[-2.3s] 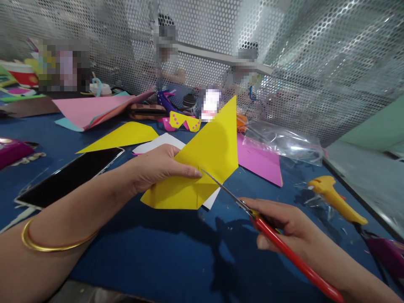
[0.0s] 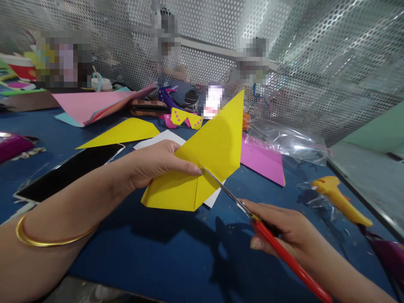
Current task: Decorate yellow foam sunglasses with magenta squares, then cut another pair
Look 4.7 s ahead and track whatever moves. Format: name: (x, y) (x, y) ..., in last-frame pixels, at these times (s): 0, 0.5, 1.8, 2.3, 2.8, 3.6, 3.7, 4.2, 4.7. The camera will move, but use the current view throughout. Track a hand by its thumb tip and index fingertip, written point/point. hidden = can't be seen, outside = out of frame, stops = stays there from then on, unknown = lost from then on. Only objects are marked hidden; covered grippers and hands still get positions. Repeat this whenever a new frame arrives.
folded yellow paper triangle: (203, 163) (203, 163) (205, 168) (205, 168) (197, 162) (210, 184) (212, 191) (217, 228) (214, 233)
scissors with red and yellow handles: (258, 224) (264, 223) (255, 224) (263, 224) (280, 185) (276, 189) stops
left hand: (206, 174)/(206, 167) (207, 175)/(206, 169) (208, 184)/(211, 174) (208, 181)/(212, 172) (206, 168)/(206, 164) (218, 204)/(217, 190) (216, 208)/(216, 195) (198, 254)/(190, 192) (190, 279)/(206, 253)
right hand: (244, 238)/(228, 205) (257, 245)/(233, 220) (248, 249)/(225, 207) (264, 252)/(233, 210) (271, 191)/(272, 177) (244, 196)/(236, 190) (242, 207)/(241, 203) (250, 255)/(247, 232) (235, 247)/(241, 210)

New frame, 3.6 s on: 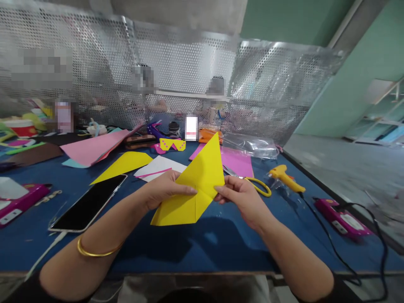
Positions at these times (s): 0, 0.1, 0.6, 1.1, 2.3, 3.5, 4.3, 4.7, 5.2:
folded yellow paper triangle: (196, 185) (197, 189) (206, 213) (206, 219) (208, 221) stops
left hand: (200, 194)/(201, 189) (200, 197)/(201, 192) (196, 231)/(185, 195) (193, 247)/(202, 232) (198, 251)/(207, 254) (206, 228)/(209, 232) (204, 228)/(206, 231) (207, 225)/(207, 231) (208, 225)/(207, 231)
right hand: (214, 186)/(213, 186) (214, 192)/(217, 193) (226, 222)/(226, 212) (221, 225)/(224, 202) (231, 244)/(217, 237) (217, 230)/(217, 231) (219, 228)/(221, 234) (219, 227)/(221, 234) (227, 232)/(228, 231)

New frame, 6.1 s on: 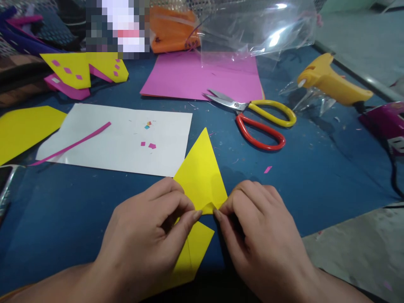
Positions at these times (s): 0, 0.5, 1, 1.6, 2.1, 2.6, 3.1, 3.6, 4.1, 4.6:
folded yellow paper triangle: (197, 200) (197, 202) (197, 201) (196, 203) (188, 201) (174, 219) (172, 217) stops
left hand: (192, 208)/(189, 220) (192, 206)/(189, 216) (193, 206)/(189, 218) (190, 208)/(185, 216) (208, 254)/(207, 221) (216, 269)/(206, 222) (213, 270)/(201, 225) (220, 271)/(205, 228) (219, 269)/(211, 225) (224, 266)/(214, 223)
right hand: (219, 206)/(223, 220) (250, 224)/(242, 220) (216, 207)/(224, 218) (215, 205)/(224, 212) (220, 203)/(222, 209) (225, 244)/(202, 223) (220, 249)/(201, 221) (239, 256)/(215, 229) (234, 262)/(217, 227) (235, 260)/(215, 227)

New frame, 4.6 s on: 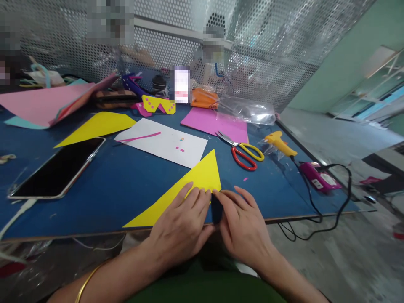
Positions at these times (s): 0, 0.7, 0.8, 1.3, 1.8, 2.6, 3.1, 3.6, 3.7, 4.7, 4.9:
folded yellow paper triangle: (189, 185) (188, 186) (188, 186) (189, 185) (191, 184) (192, 183) (192, 183) (192, 185) (192, 184) (201, 181) (197, 182)
left hand: (213, 222)/(212, 195) (208, 219)/(210, 196) (207, 219)/(209, 195) (213, 219)/(208, 193) (207, 216)/(209, 193) (202, 216)/(204, 194) (209, 216)/(203, 193) (216, 221)/(205, 193) (217, 222)/(205, 194) (191, 203)/(194, 197) (191, 204)/(192, 202)
right hand: (222, 213)/(213, 194) (210, 215)/(205, 195) (208, 216)/(203, 195) (222, 217)/(216, 196) (214, 213)/(211, 193) (211, 215)/(207, 192) (215, 210)/(211, 191) (229, 213)/(223, 192) (239, 209)/(233, 190) (210, 191)/(209, 195) (207, 191)/(210, 195)

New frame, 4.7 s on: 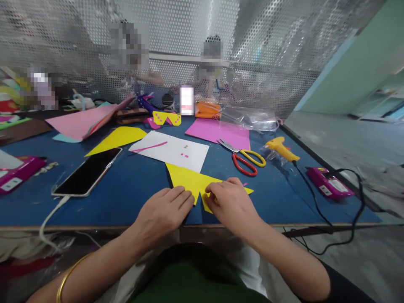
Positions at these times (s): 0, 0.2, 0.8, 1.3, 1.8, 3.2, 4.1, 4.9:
folded yellow paper triangle: (201, 184) (197, 185) (217, 206) (216, 206) (215, 204) (213, 202) stops
left hand: (189, 202)/(194, 198) (190, 204)/(192, 203) (194, 207)/(198, 201) (194, 205)/(198, 203) (197, 201)/(197, 201) (194, 194)/(193, 199) stops

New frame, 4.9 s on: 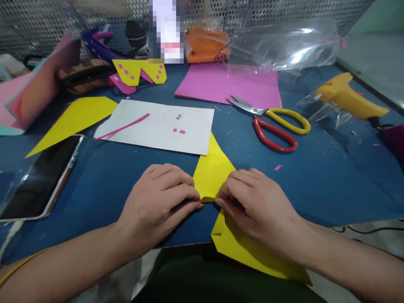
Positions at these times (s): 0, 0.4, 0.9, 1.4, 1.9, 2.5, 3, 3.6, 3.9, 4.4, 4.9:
folded yellow paper triangle: (227, 208) (226, 207) (227, 207) (227, 207) (228, 208) (229, 210) (227, 209) (227, 209) (227, 208) (225, 208) (233, 214)
left hand: (200, 201)/(197, 200) (197, 199)/(195, 200) (200, 191)/(197, 199) (197, 188)/(192, 198) (198, 189)/(192, 198) (198, 192)/(193, 201) (199, 194)/(193, 201) (205, 196)/(196, 200) (201, 192)/(195, 201) stops
right hand: (218, 195)/(222, 202) (218, 197)/(222, 203) (218, 195)/(223, 203) (220, 196)/(225, 204) (226, 193)/(221, 194) (236, 213)/(218, 202) (224, 197)/(226, 204) (221, 198)/(228, 207) (221, 196)/(229, 207) (220, 196)/(228, 207) (235, 200)/(221, 196)

